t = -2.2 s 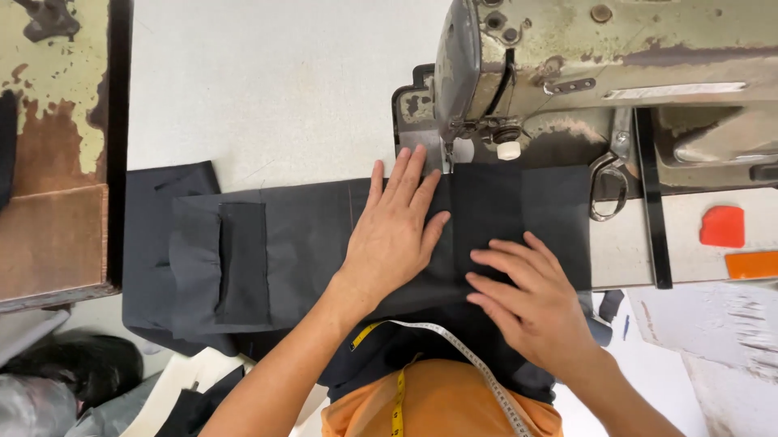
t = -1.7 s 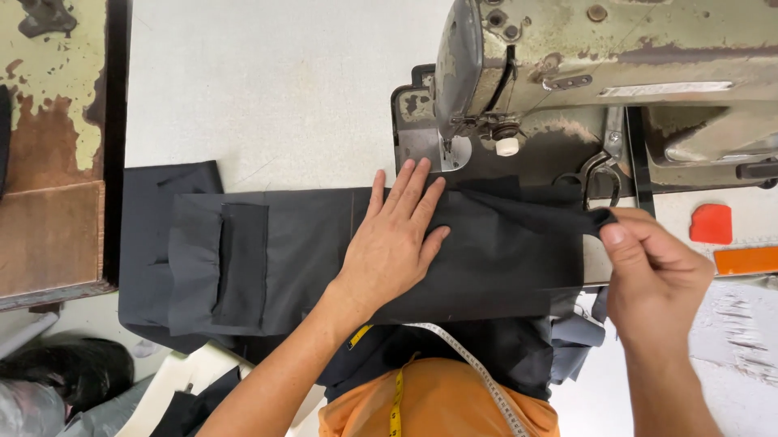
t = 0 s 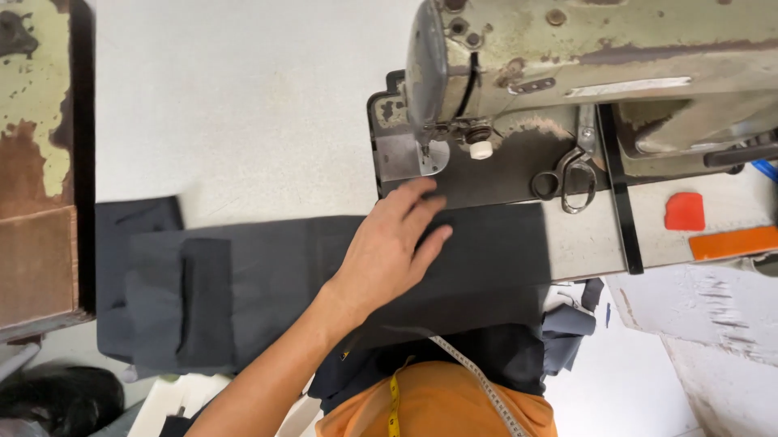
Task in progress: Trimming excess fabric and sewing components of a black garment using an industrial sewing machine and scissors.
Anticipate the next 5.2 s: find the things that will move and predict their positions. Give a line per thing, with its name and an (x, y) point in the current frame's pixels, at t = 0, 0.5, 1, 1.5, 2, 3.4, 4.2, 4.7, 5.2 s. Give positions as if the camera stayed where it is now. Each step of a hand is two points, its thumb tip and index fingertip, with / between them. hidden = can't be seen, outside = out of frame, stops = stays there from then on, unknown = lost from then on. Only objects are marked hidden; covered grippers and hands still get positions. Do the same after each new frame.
black garment panel with long dark grey pocket strip: (310, 285) (311, 270) (303, 273) (302, 266) (302, 266) (302, 266) (320, 228) (321, 216) (321, 216)
large metal tailor scissors: (576, 160) (576, 160) (576, 160) (576, 157) (650, 181) stops
small white tailor's chalk: hidden hidden hidden hidden (584, 121) (439, 151) hidden hidden hidden
left hand: (447, 231)/(442, 201) (471, 247)/(480, 231) (474, 296)/(457, 294) (471, 299)/(433, 304) (472, 296)/(439, 301) (456, 235)/(437, 250) (322, 209)/(287, 155) (385, 306)/(392, 283) (550, 324)/(575, 336)

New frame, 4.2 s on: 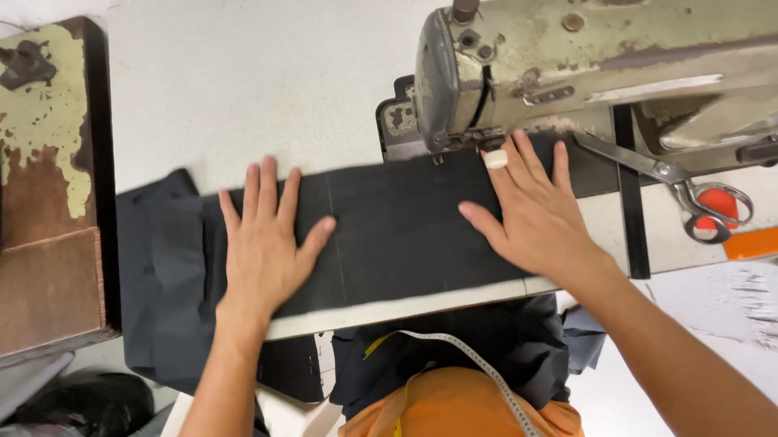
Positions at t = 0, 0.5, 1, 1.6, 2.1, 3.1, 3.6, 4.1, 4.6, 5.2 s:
small black fabric rectangle: hidden hidden (594, 403) (578, 380) (565, 372) (658, 393) (543, 313) (559, 345) (478, 253) (481, 252)
left hand: (331, 223)/(294, 170) (399, 322)/(405, 298) (571, 333)/(598, 345) (558, 324)/(578, 334) (570, 343)/(570, 343) outside/(660, 351) (469, 285)/(468, 287) (498, 364)/(487, 322) (442, 214)/(450, 204) (453, 227)/(459, 214)
right hand: (464, 209)/(488, 169) (557, 338)/(565, 319) (617, 381)/(604, 365) (592, 370)/(620, 337) (594, 387)/(585, 367) (696, 392)/(668, 372) (635, 324)/(636, 330) (574, 296)/(554, 288) (494, 234)/(495, 173) (510, 230)/(526, 188)

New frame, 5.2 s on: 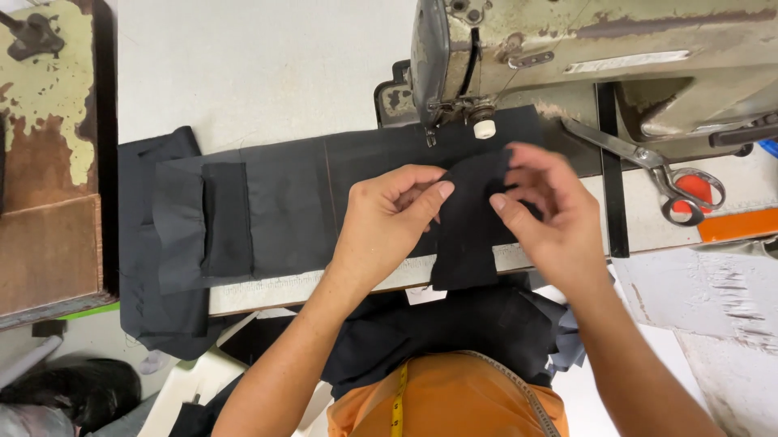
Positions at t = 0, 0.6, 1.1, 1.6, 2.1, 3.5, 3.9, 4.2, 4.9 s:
black garment panel with long dark grey pocket strip: (328, 204) (328, 204) (325, 205) (330, 225) (329, 220) (335, 232) (336, 221) (340, 213) (336, 208)
small black fabric rectangle: (468, 218) (489, 247) (466, 224) (466, 212) (464, 207) (466, 216) (471, 198) stops
left hand: (442, 190)/(447, 180) (468, 245)/(469, 239) (412, 199)/(404, 172) (423, 229)/(420, 188) (422, 224)/(425, 186) (448, 248)/(440, 198) (447, 237)/(440, 187) (449, 225)/(442, 175) (448, 222)/(442, 171)
right hand: (495, 198)/(510, 159) (489, 254)/(491, 188) (471, 202)/(467, 179) (474, 187)/(483, 139) (468, 183)/(457, 159) (454, 206)/(436, 174) (480, 144)/(521, 156) (470, 152)/(526, 169) (629, 125)/(616, 129)

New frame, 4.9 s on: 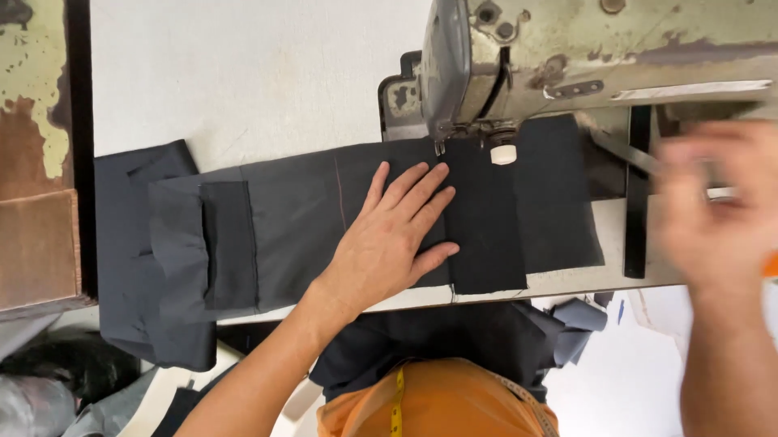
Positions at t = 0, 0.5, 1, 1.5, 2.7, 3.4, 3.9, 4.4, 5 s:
black garment panel with long dark grey pocket strip: (334, 221) (341, 235) (345, 234) (342, 230) (341, 162) (331, 115) (319, 92) (296, 89) (232, 127)
small black fabric rectangle: (484, 218) (484, 218) (483, 215) (483, 217) (482, 170) (489, 153) hidden hidden (349, 78)
large metal tailor scissors: (644, 161) (644, 161) (644, 161) (644, 161) (644, 161) (644, 161) (644, 161) (644, 161) (662, 204)
left hand: (456, 249)/(453, 192) (460, 258)/(456, 203) (282, 241)/(255, 199) (243, 231)/(212, 196) (239, 161)/(212, 126) (233, 111)/(206, 78) (409, 80)/(414, 20) (422, 8)/(513, 16) (333, 78)/(319, 40)
right hand: (672, 153)/(656, 155) (729, 162)/(722, 161) (471, 293)/(465, 282) (478, 290)/(472, 286) (442, 266)/(449, 220) (456, 221)/(468, 175) unknown

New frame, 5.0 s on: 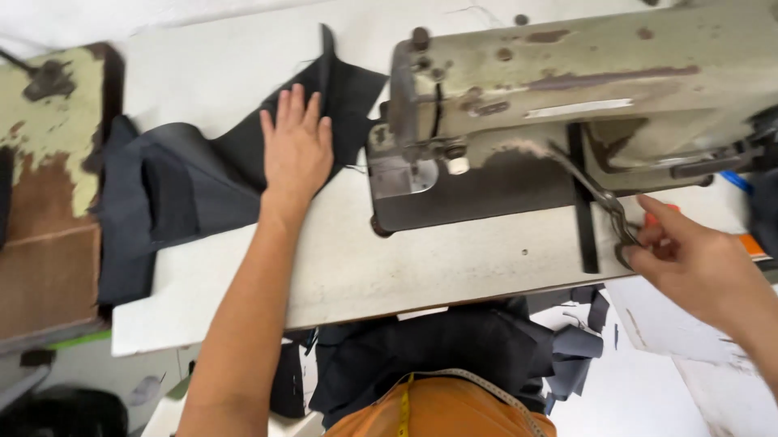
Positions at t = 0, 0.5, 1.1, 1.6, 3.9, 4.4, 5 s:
black garment panel with long dark grey pocket strip: (243, 164) (238, 185) (215, 256) (274, 269) (250, 188) (204, 231) (200, 235)
small black fabric rectangle: (340, 121) (342, 142) (329, 260) (398, 265) (389, 193) (313, 204) (313, 210)
large metal tailor scissors: (605, 202) (391, 244) (546, 198) (573, 180) (573, 180) (564, 197) (381, 267)
left hand: (328, 121)/(315, 93) (321, 125)/(312, 105) (340, 276)/(336, 219) (413, 281)/(406, 227) (411, 182)/(384, 126) (339, 237)/(333, 210) (340, 250)/(337, 229)
right hand: (638, 250)/(640, 205) (433, 247)/(399, 269) (555, 250)/(551, 202) (443, 285)/(442, 252) outside (576, 234)/(585, 190) (400, 286)/(378, 259)

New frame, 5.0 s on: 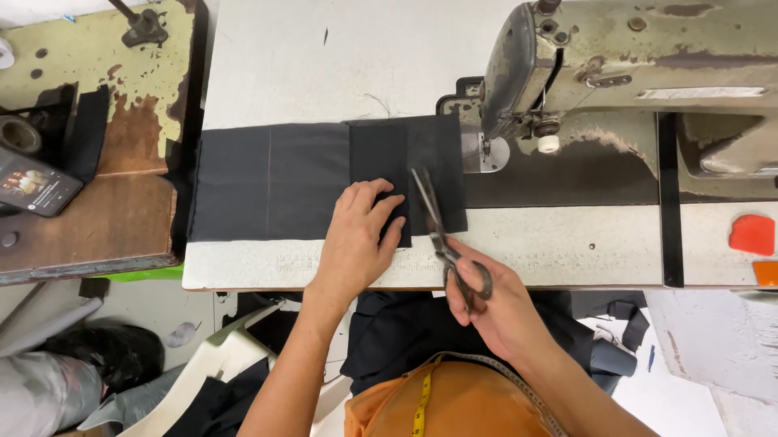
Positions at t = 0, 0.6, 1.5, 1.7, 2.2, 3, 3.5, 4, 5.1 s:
black garment panel with long dark grey pocket strip: (274, 185) (279, 185) (321, 27) (366, 29) (354, 152) (377, 170) (382, 187) (380, 183) (374, 61)
small black fabric rectangle: (379, 176) (377, 152) (365, 47) (405, 100) hidden hidden hidden hidden hidden
large metal tailor scissors: (440, 240) (474, 267) (578, 202) (596, 191) (596, 179) (596, 179) (596, 179) (596, 179) hidden
left hand: (400, 218)/(400, 198) (388, 189)/(392, 192) (378, 7)/outside (452, 73)/(450, 27) (433, 291)/(442, 220) (332, 256)/(326, 249) (347, 277)/(344, 254) (335, 269)/(337, 258) (275, 181)/(294, 182)
right hand: (461, 259)/(435, 233) (507, 288)/(464, 258) unknown

